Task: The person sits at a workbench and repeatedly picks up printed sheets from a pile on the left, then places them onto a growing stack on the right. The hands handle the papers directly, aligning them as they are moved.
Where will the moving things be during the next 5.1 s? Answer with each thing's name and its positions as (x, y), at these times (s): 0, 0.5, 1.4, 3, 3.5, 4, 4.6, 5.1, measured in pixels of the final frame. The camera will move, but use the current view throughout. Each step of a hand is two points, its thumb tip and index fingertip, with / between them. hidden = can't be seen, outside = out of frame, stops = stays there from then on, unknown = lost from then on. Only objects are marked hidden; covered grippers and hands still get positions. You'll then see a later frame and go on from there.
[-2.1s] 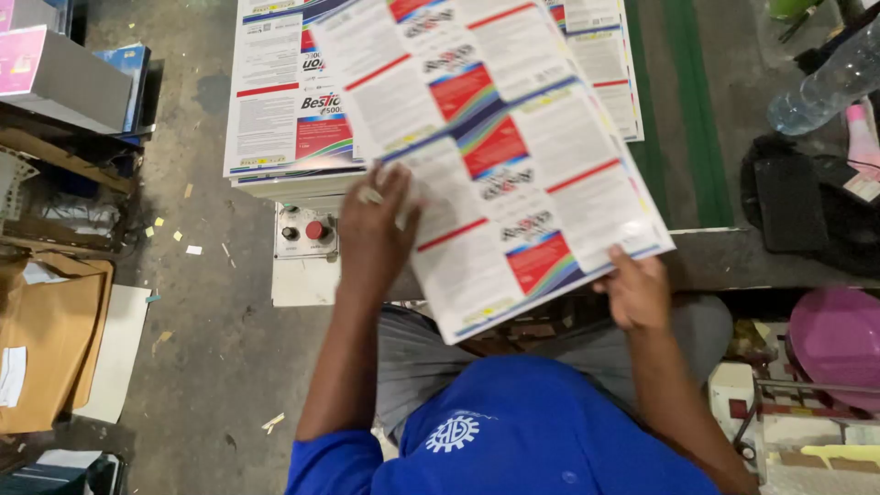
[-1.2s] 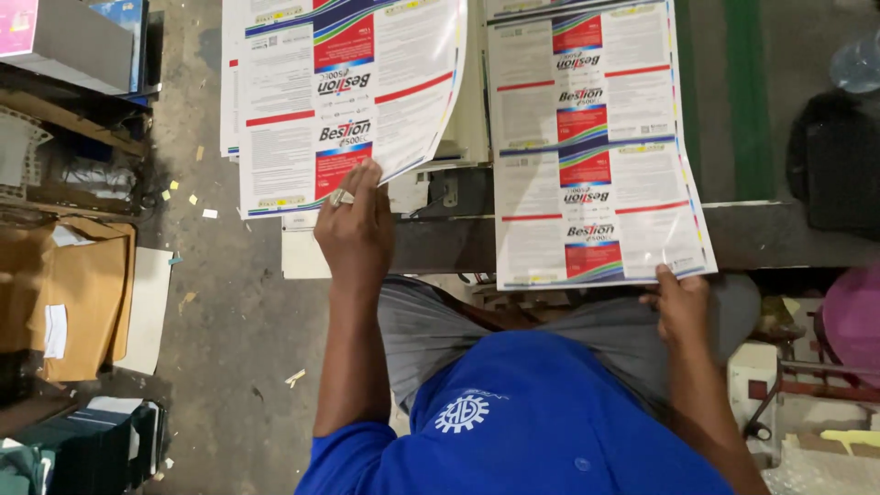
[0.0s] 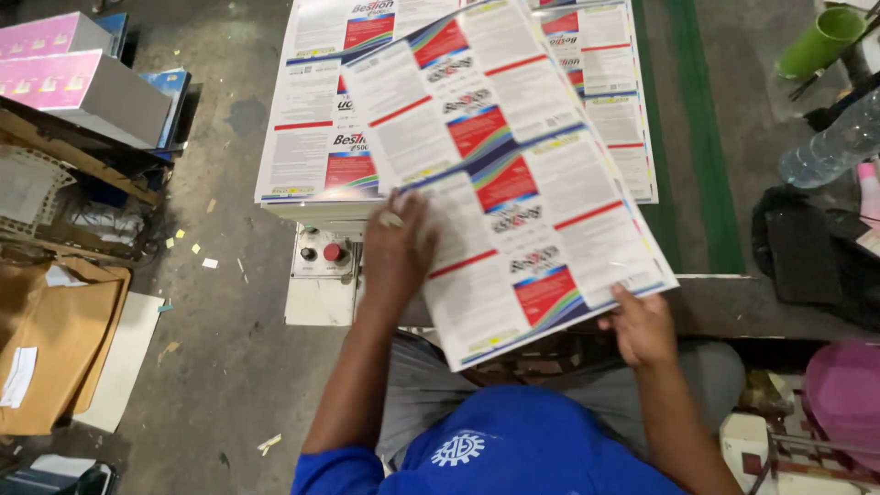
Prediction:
printed label sheet: (492, 162) (605, 190) (575, 163) hidden hidden hidden hidden hidden
printed label sheet: (344, 52) (369, 56) (384, 81) hidden (634, 197) (618, 108) outside outside
printed label sheet: hidden hidden hidden (378, 61) (360, 106) (414, 38) (524, 65) (582, 127)
left hand: (434, 232)/(422, 200) (401, 204)/(387, 169) (403, 217)/(404, 196) (447, 152)/(436, 132) (462, 189)/(430, 151) (428, 187)/(434, 169) (559, 255)/(567, 229) (469, 175)/(461, 136)
right hand: (614, 286)/(613, 273) (674, 331)/(675, 324) (651, 288)/(651, 280) unknown

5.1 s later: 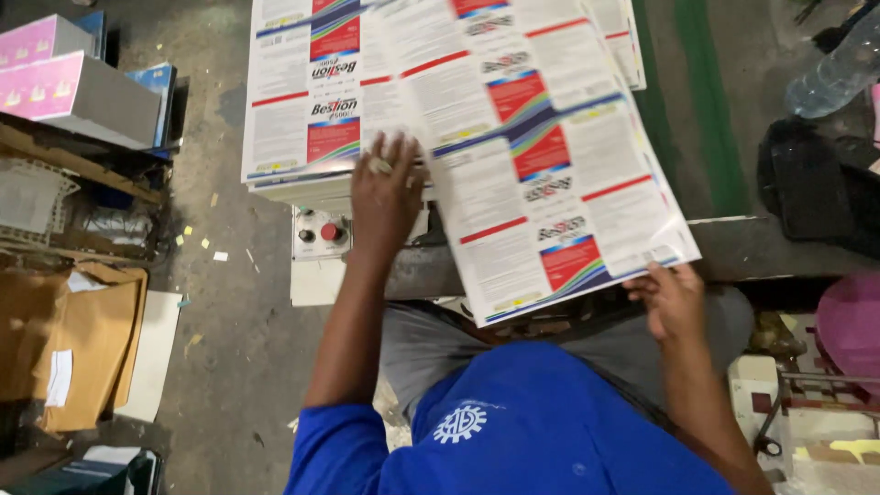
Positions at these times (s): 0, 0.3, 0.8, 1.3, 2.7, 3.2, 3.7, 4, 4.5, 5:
printed label sheet: (531, 124) (577, 158) (560, 133) (573, 60) (573, 60) hidden hidden hidden hidden hidden
printed label sheet: (335, 16) (326, 24) (337, 36) (405, 65) (622, 174) (603, 119) (577, 55) stops
left hand: (426, 180)/(413, 143) (407, 177)/(379, 139) (381, 169)/(378, 163) (501, 224)/(503, 200) unknown
right hand: (651, 263)/(648, 252) (677, 288)/(674, 281) (639, 239)/(636, 230) (571, 236)/(562, 222) (686, 292)/(675, 289) (660, 227)/(659, 217) (668, 159)/(680, 150) (655, 221)/(620, 184) (656, 184)/(652, 154) (568, 231)/(565, 202)

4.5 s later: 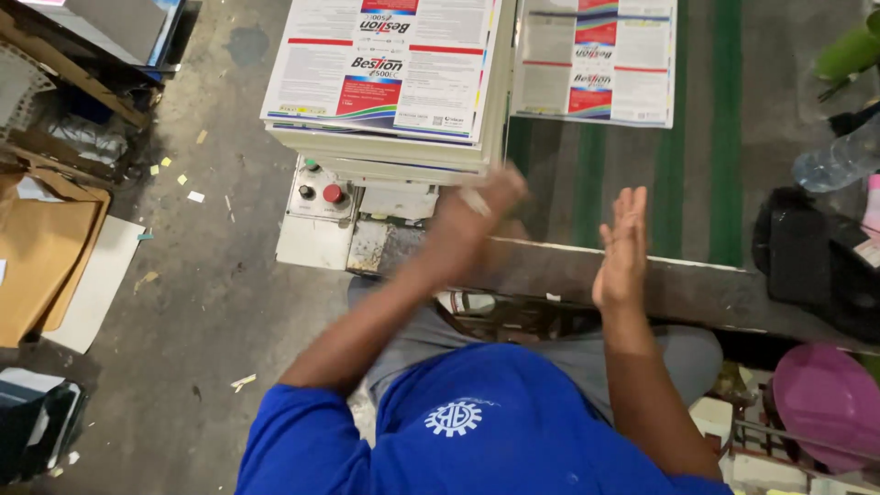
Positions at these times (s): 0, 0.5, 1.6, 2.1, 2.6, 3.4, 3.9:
printed label sheet: (390, 7) outside (595, 99) (610, 36) (610, 36) hidden hidden
printed label sheet: hidden hidden outside outside (537, 55) (595, 125) (600, 73)
left hand: (518, 241)/(512, 184) (410, 137)/(410, 126) (418, 147)/(413, 123) (416, 135)/(424, 123) (564, 233)/(575, 198) (432, 150)/(426, 122) (421, 147)/(428, 128)
right hand: (642, 218)/(645, 189) (550, 246)/(553, 218) (631, 197)/(629, 189) (618, 160)/(617, 158) (589, 220)/(584, 207) (635, 229)/(635, 222) (626, 189)/(622, 187)

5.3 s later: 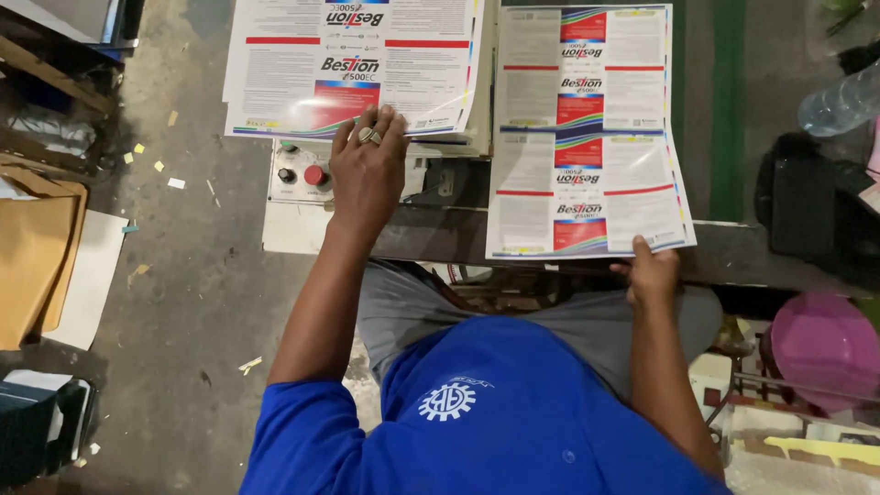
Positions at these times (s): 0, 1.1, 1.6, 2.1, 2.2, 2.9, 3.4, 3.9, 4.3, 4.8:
printed label sheet: (579, 131) (648, 22) hidden hidden hidden hidden hidden hidden hidden hidden
printed label sheet: (355, 7) (505, 65) (604, 146) (583, 150) (582, 137) (625, 56) hidden hidden hidden hidden
printed label sheet: hidden outside outside (388, 15) (387, 15) (460, 44) (581, 98) (602, 168) (582, 148) (586, 96)
printed label sheet: hidden hidden hidden hidden hidden (295, 4) (295, 4) (368, 20) (382, 28) (396, 10)
left hand: (401, 139)/(397, 118) (496, 190)/(489, 149) (415, 148)/(391, 101) (423, 150)/(422, 130) (424, 153)/(424, 134) (540, 232)/(538, 203) (439, 125)/(415, 70) (405, 141)/(404, 115) (418, 158)/(420, 133) (436, 180)/(444, 148)
right hand: (638, 236)/(639, 228) (612, 222)/(613, 202) (665, 283)/(668, 273) (635, 268)/(639, 258) (628, 248)/(633, 239) (579, 242)/(564, 225) (655, 257)/(655, 245) (659, 298)/(659, 290) (635, 271)/(634, 263) (627, 254)/(630, 241)

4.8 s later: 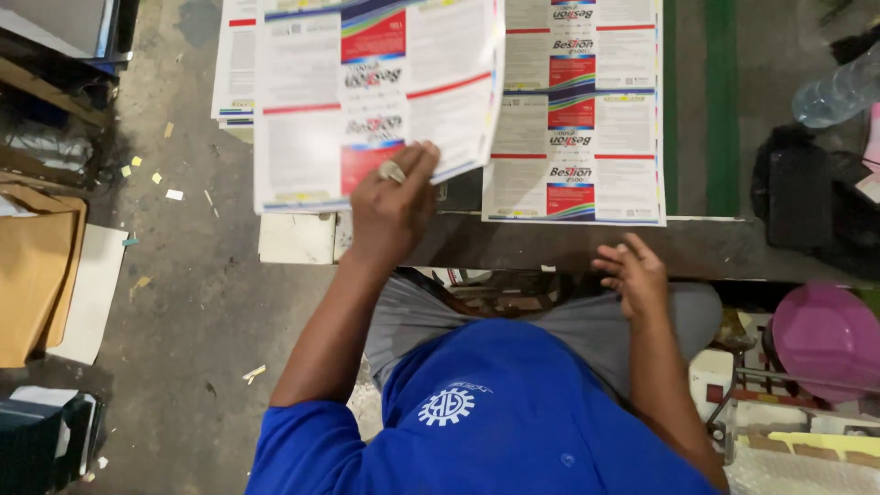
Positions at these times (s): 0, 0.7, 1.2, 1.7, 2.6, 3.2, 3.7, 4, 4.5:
printed label sheet: (374, 11) (523, 97) (588, 178) (571, 158) (606, 56) hidden hidden hidden hidden
printed label sheet: (241, 21) (241, 21) (342, 14) (358, 29) (435, 69) (584, 138) (578, 178) (565, 153) (562, 99)
printed label sheet: hidden hidden hidden hidden (270, 25) (270, 25) (354, 39) (358, 41) (372, 31)
left hand: (425, 180)/(431, 148) (458, 155)/(427, 97) (403, 149)/(392, 113) (412, 162)/(407, 138) (557, 265)/(550, 222) (413, 143)/(371, 81) (394, 154)/(391, 133) (404, 161)/(400, 143) (438, 192)/(436, 165)
right hand: (622, 246)/(625, 233) (637, 243)/(639, 225) (671, 295)/(671, 286) (638, 276)/(640, 265) (575, 237)/(566, 212) (664, 283)/(666, 274) (658, 306)/(660, 293) (640, 274)/(638, 264) (628, 257)/(633, 241)

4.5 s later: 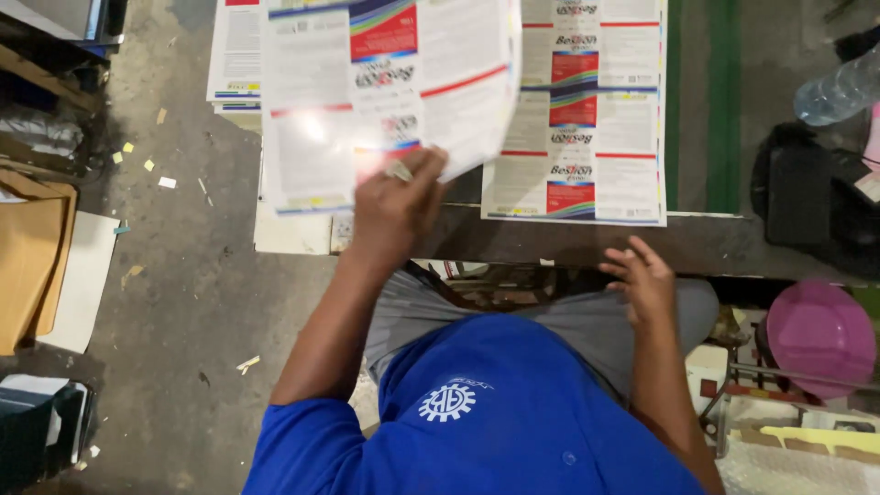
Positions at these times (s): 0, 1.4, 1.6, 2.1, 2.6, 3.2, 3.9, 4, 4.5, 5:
printed label sheet: (382, 11) (591, 180) (585, 176) (577, 108) (622, 49) hidden hidden hidden hidden hidden
printed label sheet: (238, 21) (352, 22) (369, 24) (373, 12) (434, 26) (563, 104) (582, 165) (576, 159) (581, 95) (629, 37)
printed label sheet: hidden hidden hidden hidden outside outside outside outside outside (459, 52)
left hand: (443, 181)/(443, 154) (392, 121)/(386, 112) (413, 136)/(405, 128) (415, 149)/(408, 140) (533, 235)/(527, 213) (420, 115)/(392, 64) (407, 140)/(402, 122) (412, 146)/(407, 128) (413, 161)/(409, 140) (554, 249)/(549, 218)
right hand: (628, 252)/(633, 236) (669, 304)/(673, 292) (657, 298)/(658, 288) (632, 221)/(633, 214) (570, 240)/(562, 221) (647, 254)/(649, 242) (642, 289)/(642, 282) (633, 282)/(633, 275) (631, 234)/(634, 224) (574, 232)/(564, 209)

